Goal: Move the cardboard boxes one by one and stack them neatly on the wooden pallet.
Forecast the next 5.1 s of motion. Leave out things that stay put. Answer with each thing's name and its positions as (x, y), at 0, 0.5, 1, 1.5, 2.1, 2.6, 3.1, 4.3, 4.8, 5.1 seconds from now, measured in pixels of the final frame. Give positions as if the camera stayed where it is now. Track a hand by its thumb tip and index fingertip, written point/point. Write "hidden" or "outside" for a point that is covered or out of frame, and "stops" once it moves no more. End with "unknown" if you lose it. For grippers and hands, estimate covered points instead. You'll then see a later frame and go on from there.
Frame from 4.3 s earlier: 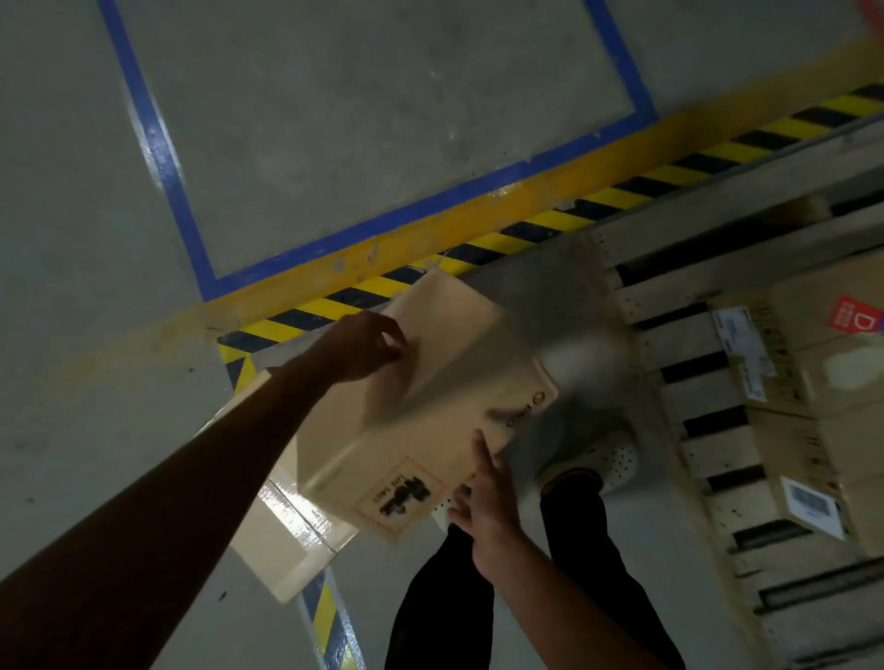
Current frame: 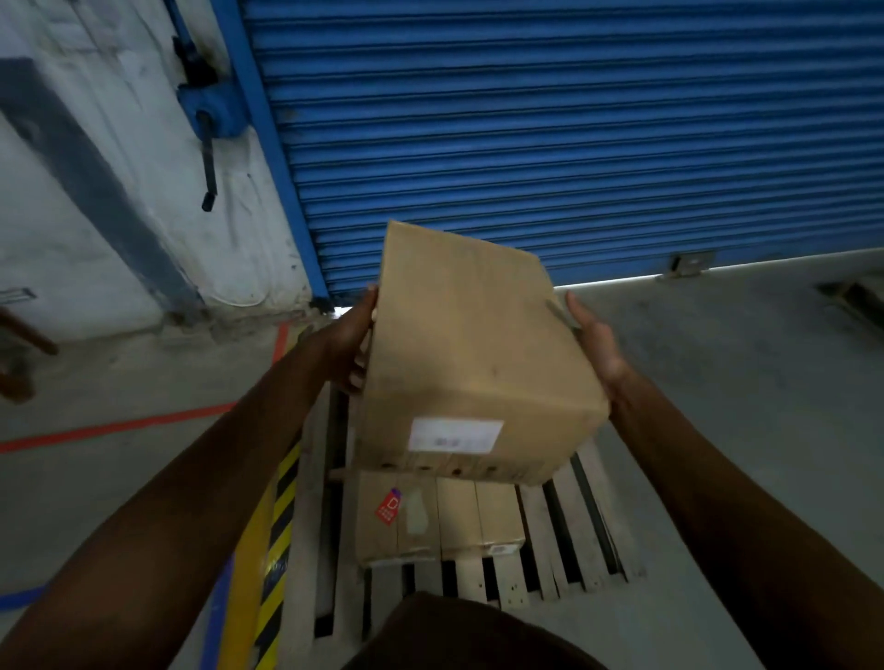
plain-topped cardboard box with small white label: hidden hidden (463, 298) (456, 300) (407, 289) (383, 276) (399, 309) (395, 389) stops

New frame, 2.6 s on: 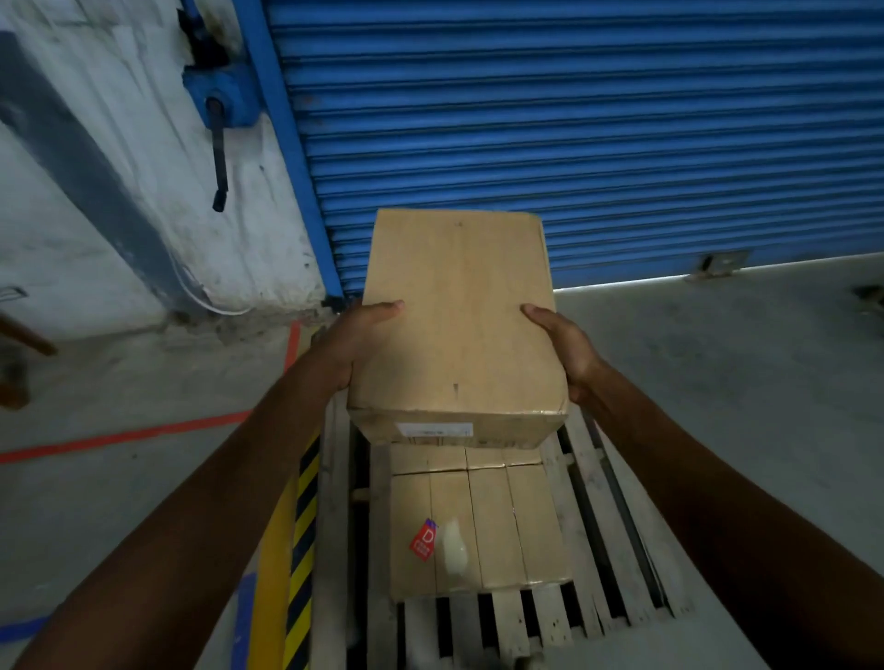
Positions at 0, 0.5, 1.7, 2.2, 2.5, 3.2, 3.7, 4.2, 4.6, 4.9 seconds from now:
plain-topped cardboard box with small white label: (459, 326) (452, 342) (427, 407) stops
left hand: (403, 307)/(408, 304) (420, 345)/(411, 337) (404, 417)/(400, 408) (409, 415)/(398, 405) (407, 415)/(399, 406) (415, 417)/(394, 408) (417, 418)/(397, 413) (378, 474)/(386, 491) (360, 514)/(376, 537) (352, 570)/(377, 571)
right hand: (522, 309)/(509, 313) (496, 335)/(489, 342) (456, 410)/(454, 411) (455, 409)/(454, 412) (457, 404)/(454, 412) (466, 402)/(463, 417) (482, 407)/(480, 423) (483, 443)/(478, 454) (476, 468)/(472, 477) (478, 494)/(471, 506)

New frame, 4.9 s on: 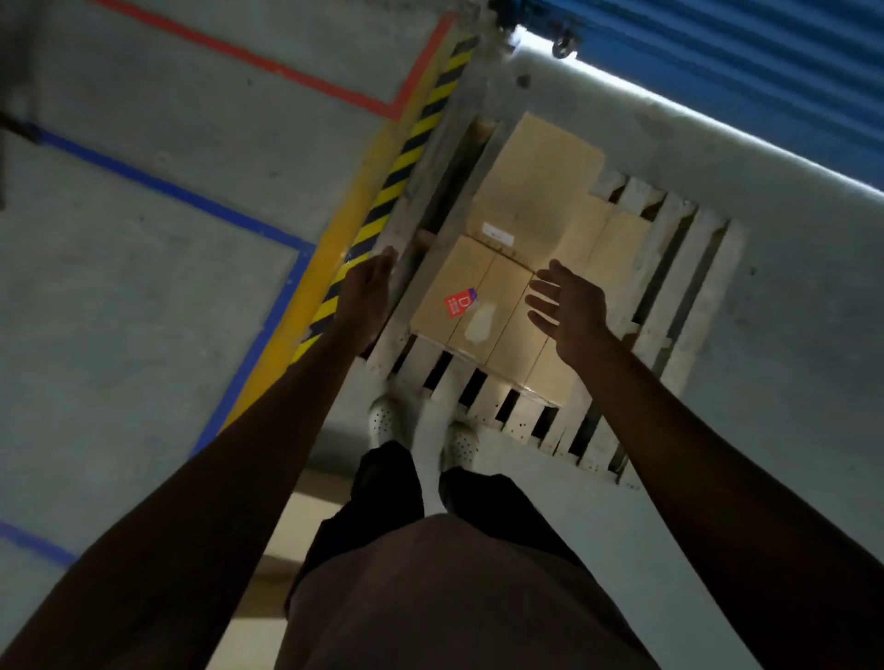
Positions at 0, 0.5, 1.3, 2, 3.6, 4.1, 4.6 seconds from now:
cardboard box with taped seam and barcode labels: (249, 645) (249, 645) (249, 645) (245, 667) hidden hidden (517, 309)
left hand: (388, 253)/(410, 270) (214, 401)/(238, 402) outside outside unknown
right hand: (549, 268)/(533, 277) (386, 365)/(386, 375) (217, 602)/(222, 604) (219, 658)/(242, 608) unknown

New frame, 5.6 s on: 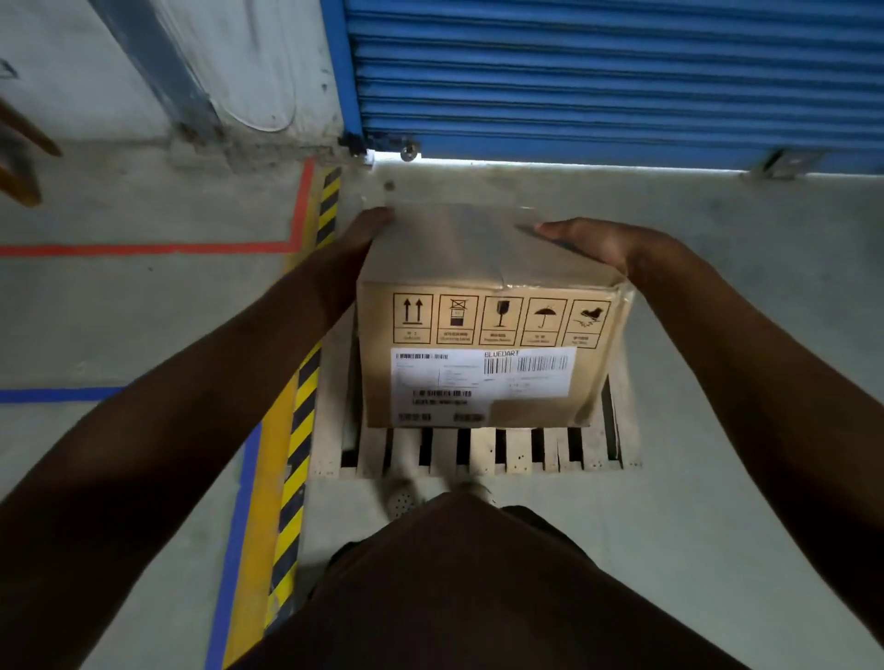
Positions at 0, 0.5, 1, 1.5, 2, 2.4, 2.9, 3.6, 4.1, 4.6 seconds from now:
cardboard box with taped seam and barcode labels: (493, 341) (511, 337) (569, 355) (582, 347) (537, 276) (515, 261) (514, 267) stops

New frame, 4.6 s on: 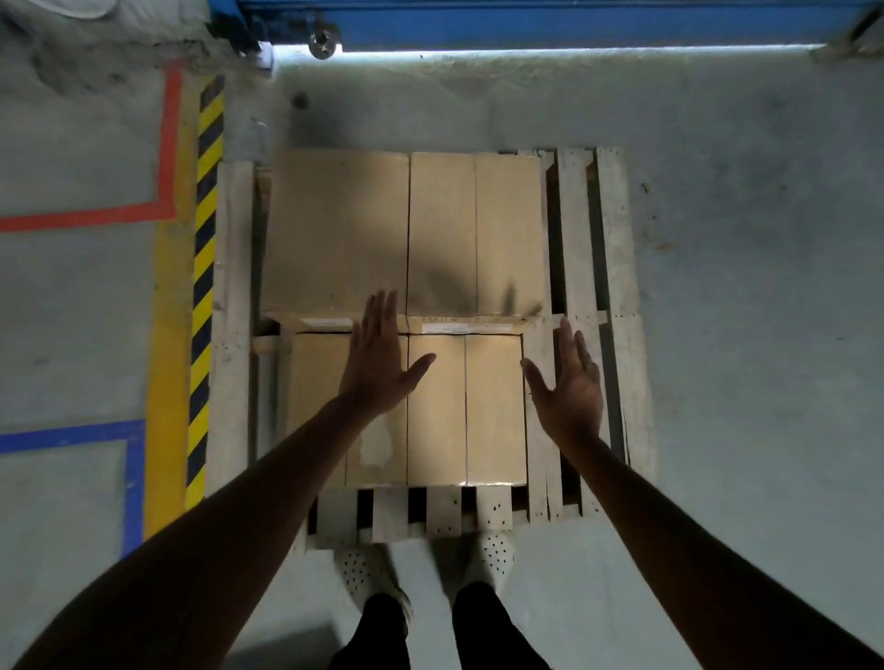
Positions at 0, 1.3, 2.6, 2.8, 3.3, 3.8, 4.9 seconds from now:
left hand: (435, 352)/(389, 296) outside outside outside outside outside outside
right hand: (523, 358)/(562, 322) outside outside outside outside outside outside

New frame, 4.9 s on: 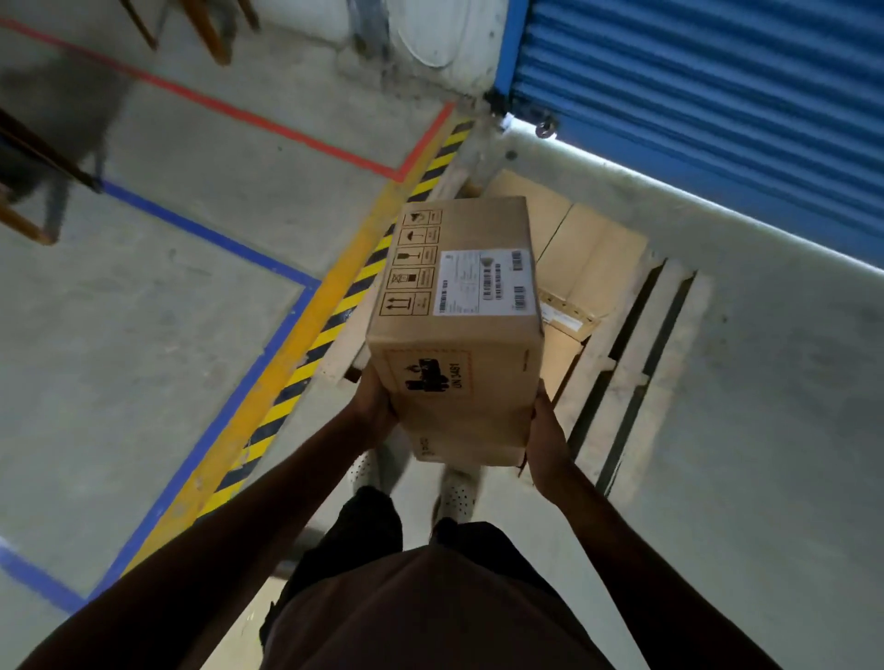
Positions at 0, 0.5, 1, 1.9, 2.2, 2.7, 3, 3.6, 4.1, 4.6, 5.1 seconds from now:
PICO cardboard box with UN 3481 mark: (459, 329) (452, 257) (444, 169) (476, 108) (486, 147) (465, 157) (455, 149) (467, 112) (453, 155) (466, 207) (461, 258)

